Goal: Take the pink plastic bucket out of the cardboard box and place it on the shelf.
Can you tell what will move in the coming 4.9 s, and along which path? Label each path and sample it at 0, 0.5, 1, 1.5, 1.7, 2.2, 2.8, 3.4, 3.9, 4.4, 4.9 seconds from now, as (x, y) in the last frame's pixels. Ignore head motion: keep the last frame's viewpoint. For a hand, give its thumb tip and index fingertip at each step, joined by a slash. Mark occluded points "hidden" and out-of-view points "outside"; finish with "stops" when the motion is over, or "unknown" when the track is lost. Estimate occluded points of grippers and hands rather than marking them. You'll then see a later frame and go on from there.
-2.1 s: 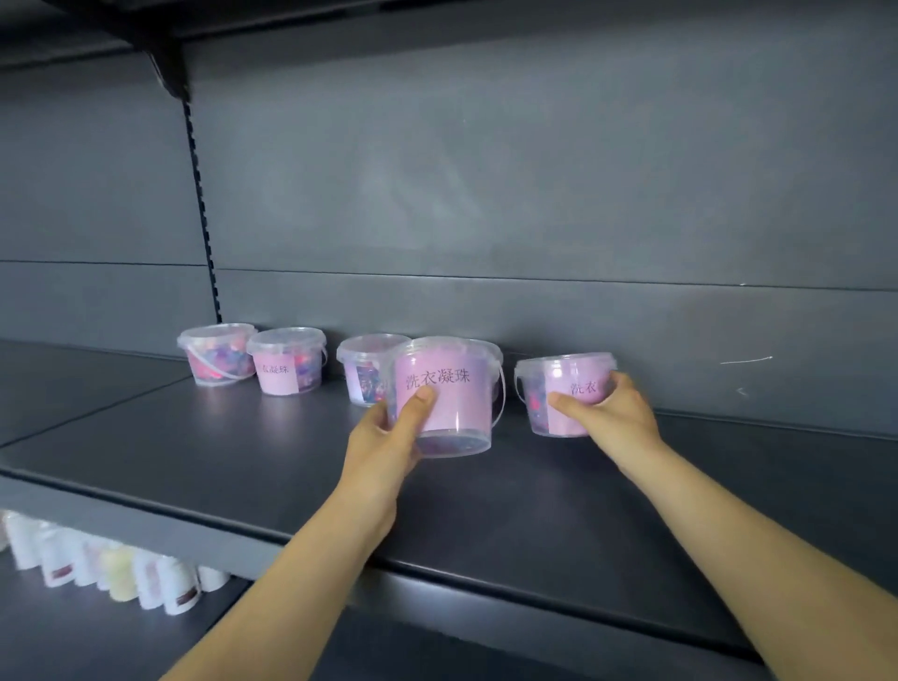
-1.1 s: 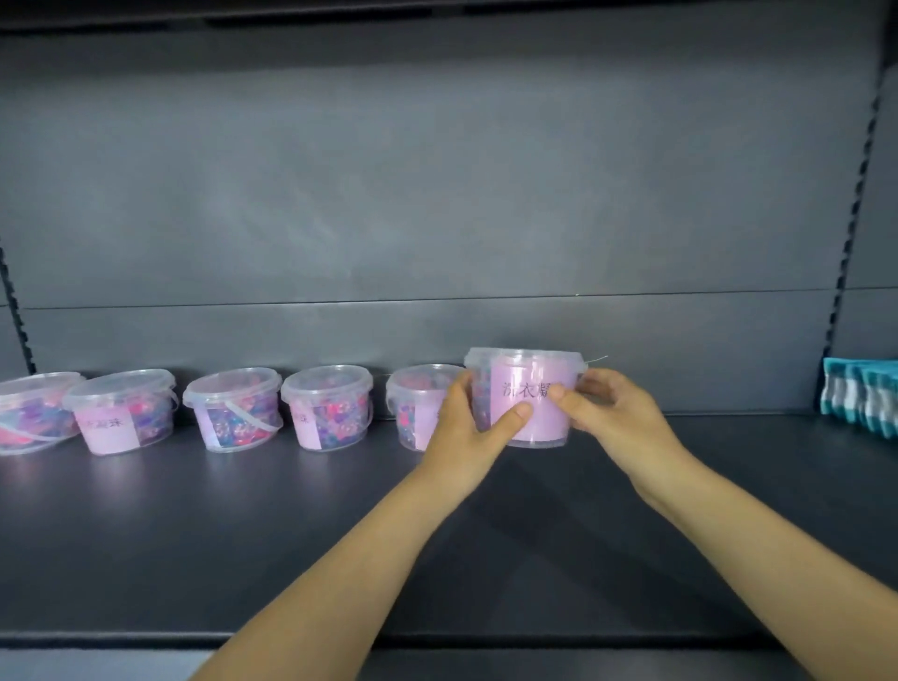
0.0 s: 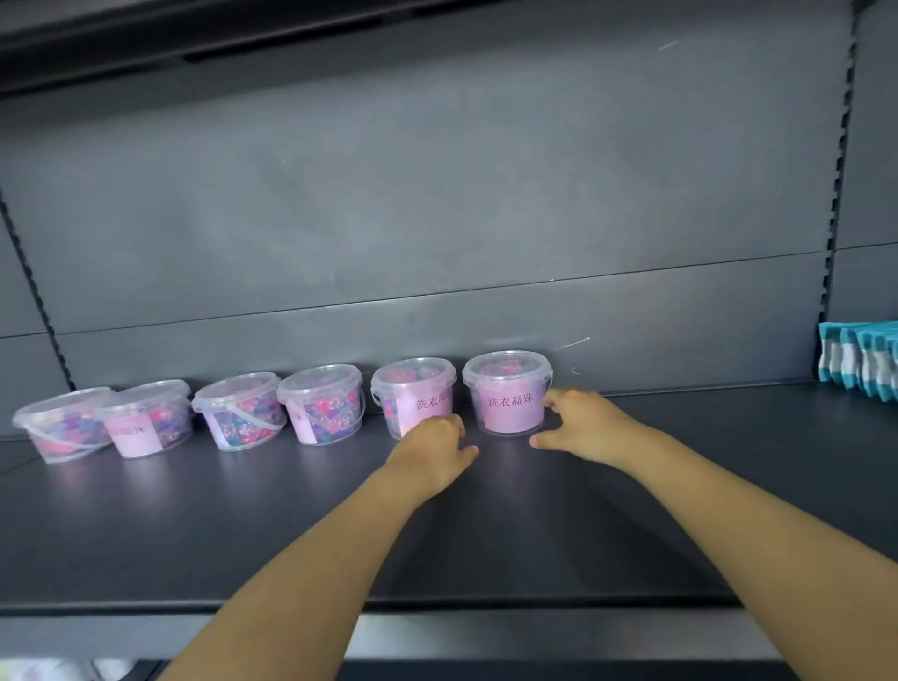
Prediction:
left hand: (473, 443)/(458, 434) (230, 573)/(233, 519) outside unknown
right hand: (528, 441)/(540, 412) (483, 597)/(517, 521) unknown

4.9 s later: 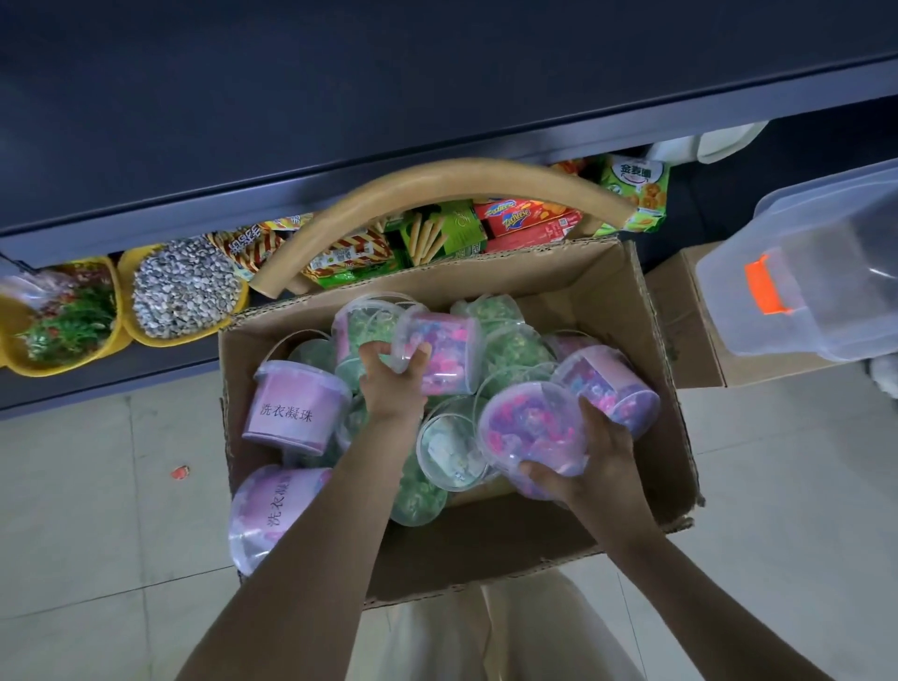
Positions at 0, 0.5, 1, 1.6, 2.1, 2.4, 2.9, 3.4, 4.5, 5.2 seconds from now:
pink plastic bucket: (438, 352) (414, 404) (440, 375) (419, 378) hidden hidden hidden hidden hidden hidden
pink plastic bucket: (533, 437) (548, 431) (534, 415) (574, 401) hidden hidden hidden hidden hidden hidden
left hand: (427, 341)/(398, 344) (395, 386)/(387, 371) (450, 352)/(380, 338) (417, 380)/(367, 343) unknown
right hand: (517, 478)/(565, 394) (535, 443)/(587, 369) (517, 429)/(588, 382) (563, 403)/(590, 377) unknown

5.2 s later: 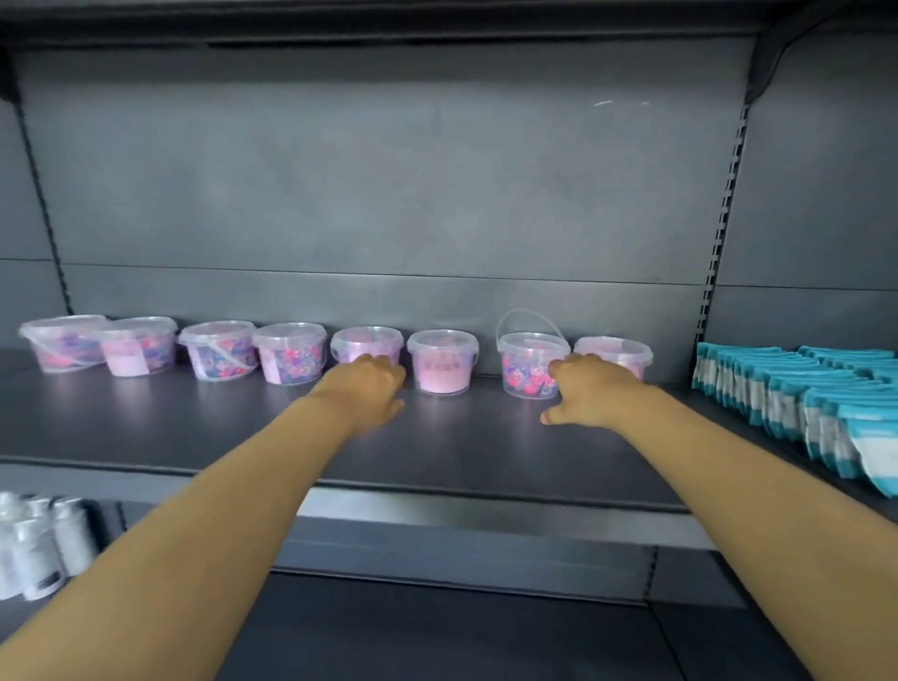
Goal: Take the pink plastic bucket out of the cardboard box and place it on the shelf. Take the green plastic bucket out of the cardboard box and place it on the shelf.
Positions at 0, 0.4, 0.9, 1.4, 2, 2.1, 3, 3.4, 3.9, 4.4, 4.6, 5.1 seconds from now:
left hand: (400, 397)/(395, 378) (76, 492)/(99, 445) outside outside outside outside outside outside outside outside outside outside
right hand: (537, 415)/(555, 383) (308, 521)/(360, 465) outside outside outside outside outside outside outside outside outside outside

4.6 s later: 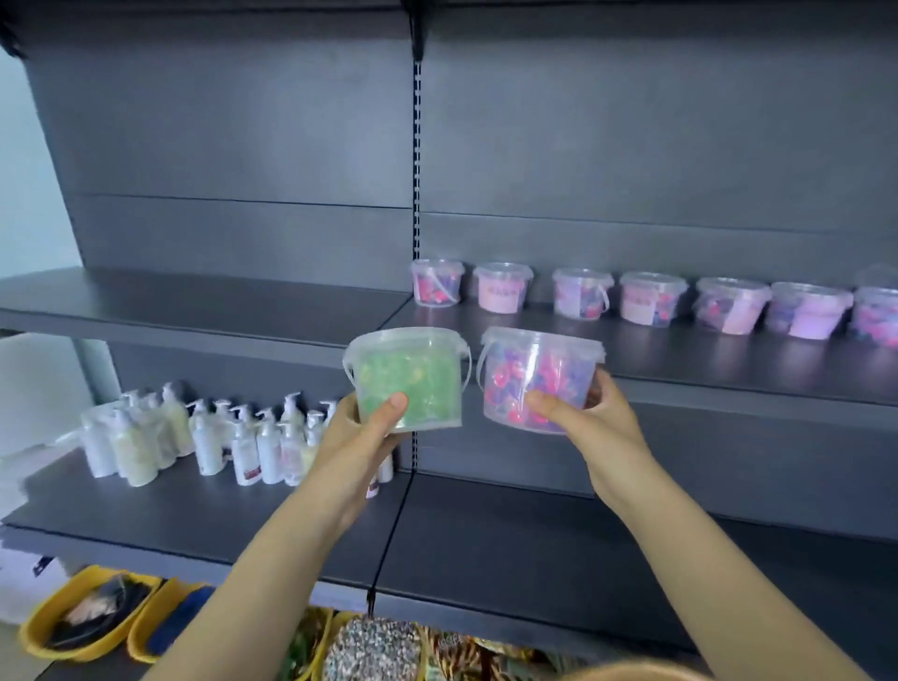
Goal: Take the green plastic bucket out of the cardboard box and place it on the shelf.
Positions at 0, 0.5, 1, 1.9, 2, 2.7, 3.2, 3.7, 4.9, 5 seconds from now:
pink plastic bucket: (539, 381) (439, 293) (429, 302) (433, 285) stops
green plastic bucket: (408, 379) (347, 281) (336, 286) (413, 317) stops
left hand: (412, 394)/(405, 391) (344, 286)/(339, 291) (333, 290)/(329, 296) (412, 333)/(401, 312) (409, 327)/(397, 309) (390, 351)/(381, 341) (460, 579)/(448, 546) outside outside outside
right hand: (524, 397)/(552, 363) (415, 298)/(449, 286) (408, 322)/(436, 300) (421, 327)/(437, 314) (421, 326)/(436, 315) (454, 371)/(472, 336) (617, 665)/(622, 605) outside outside outside

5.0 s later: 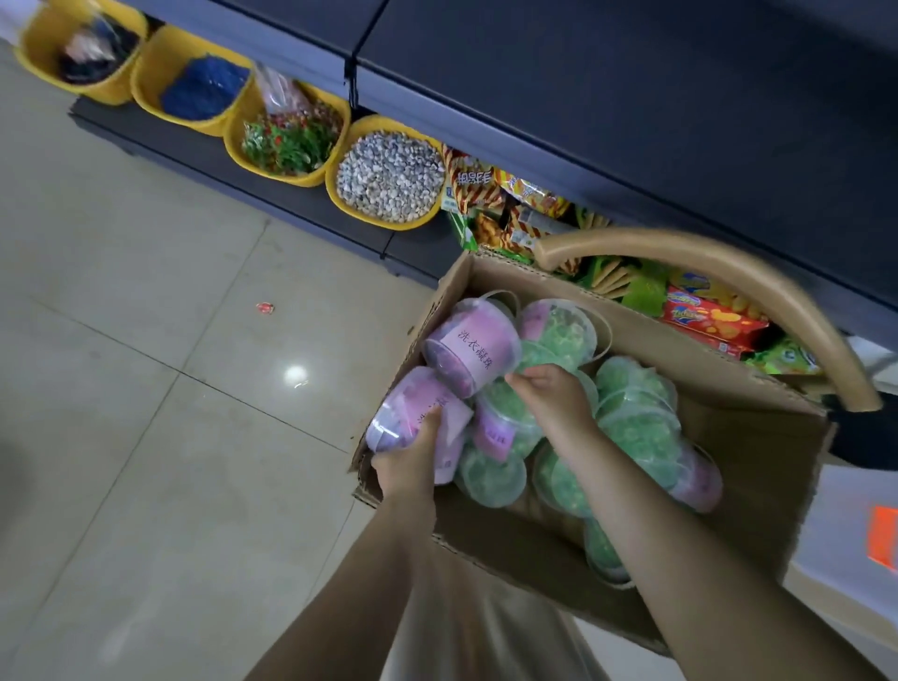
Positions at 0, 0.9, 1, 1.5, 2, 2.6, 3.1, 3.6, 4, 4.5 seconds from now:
pink plastic bucket: (418, 414) (340, 292) (342, 217) hidden hidden hidden hidden hidden hidden hidden
pink plastic bucket: (473, 345) (520, 311) (577, 259) hidden hidden hidden hidden hidden hidden hidden
left hand: (435, 408)/(410, 438) (368, 312)/(308, 318) (378, 252)/(304, 235) unknown
right hand: (502, 373)/(512, 385) (497, 310)/(539, 311) (540, 276)/(601, 247) unknown

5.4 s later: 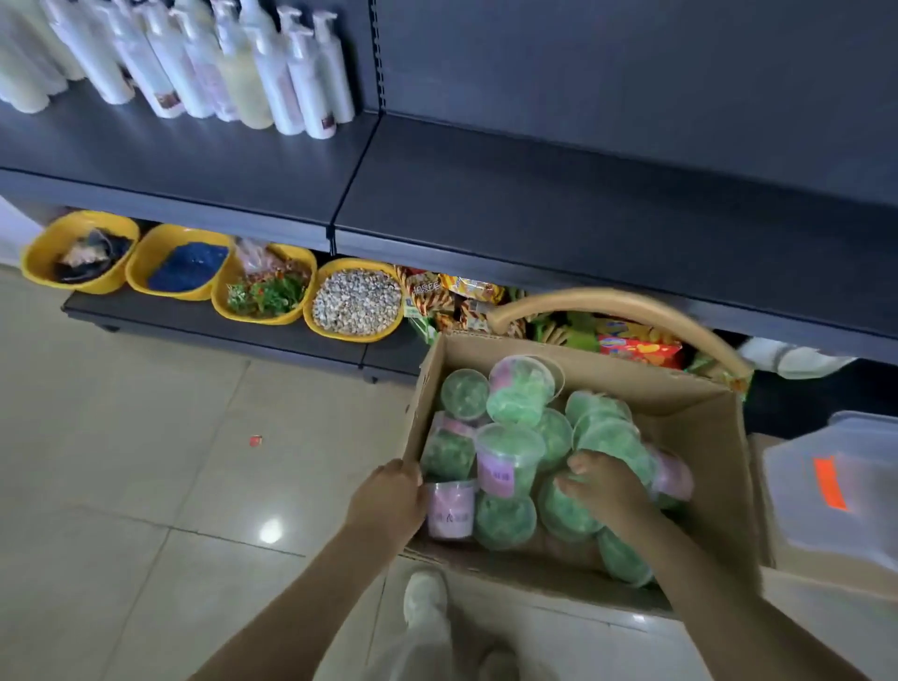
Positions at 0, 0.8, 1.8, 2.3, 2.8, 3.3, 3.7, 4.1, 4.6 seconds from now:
pink plastic bucket: (450, 508) (451, 498) (456, 504) (479, 485) (671, 345) hidden hidden outside outside
green plastic bucket with pink label: (508, 459) (508, 459) (510, 458) (557, 466) (864, 370) hidden hidden outside outside
left hand: (420, 478)/(414, 480) (478, 499)/(419, 485) (474, 497)/(412, 490) (499, 476)/(447, 466) (668, 327)/(614, 312) unknown
right hand: (552, 482)/(569, 477) (523, 483)/(541, 468) (501, 472)/(527, 441) (566, 465)/(563, 459) outside/(851, 341) unknown

